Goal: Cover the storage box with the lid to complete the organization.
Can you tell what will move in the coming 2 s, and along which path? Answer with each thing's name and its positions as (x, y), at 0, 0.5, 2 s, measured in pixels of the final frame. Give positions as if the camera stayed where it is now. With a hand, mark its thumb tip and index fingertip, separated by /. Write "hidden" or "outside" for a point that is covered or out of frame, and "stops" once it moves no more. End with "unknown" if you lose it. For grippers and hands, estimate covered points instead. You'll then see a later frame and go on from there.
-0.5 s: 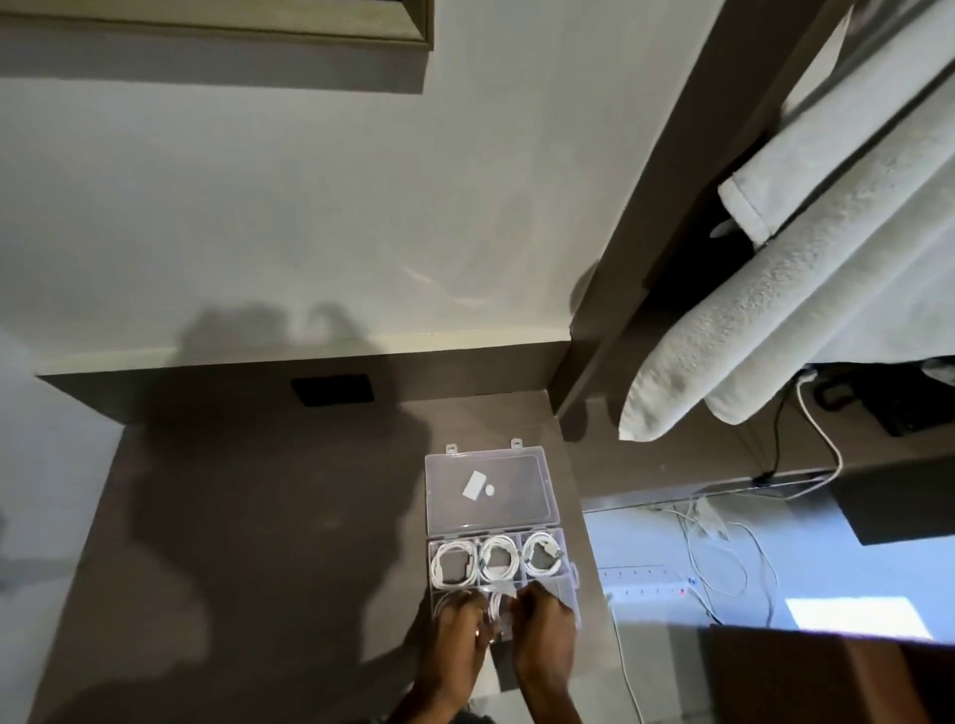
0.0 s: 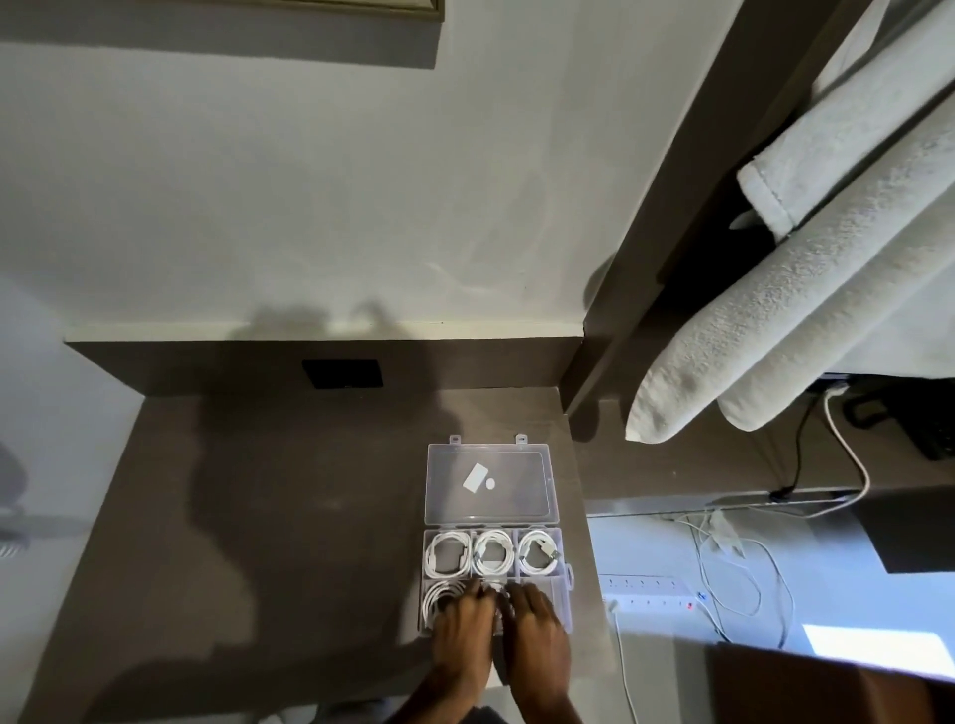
coiled white data cable: (497, 600) (496, 598) (501, 465)
clear plastic storage box with hinged lid: (494, 576) (494, 574) (499, 444)
left hand: (483, 606)/(492, 599) (418, 471)/(439, 487) (467, 478)/(460, 436)
right hand: (496, 655)/(495, 622) (518, 630)/(572, 557) (524, 481)/(562, 436)

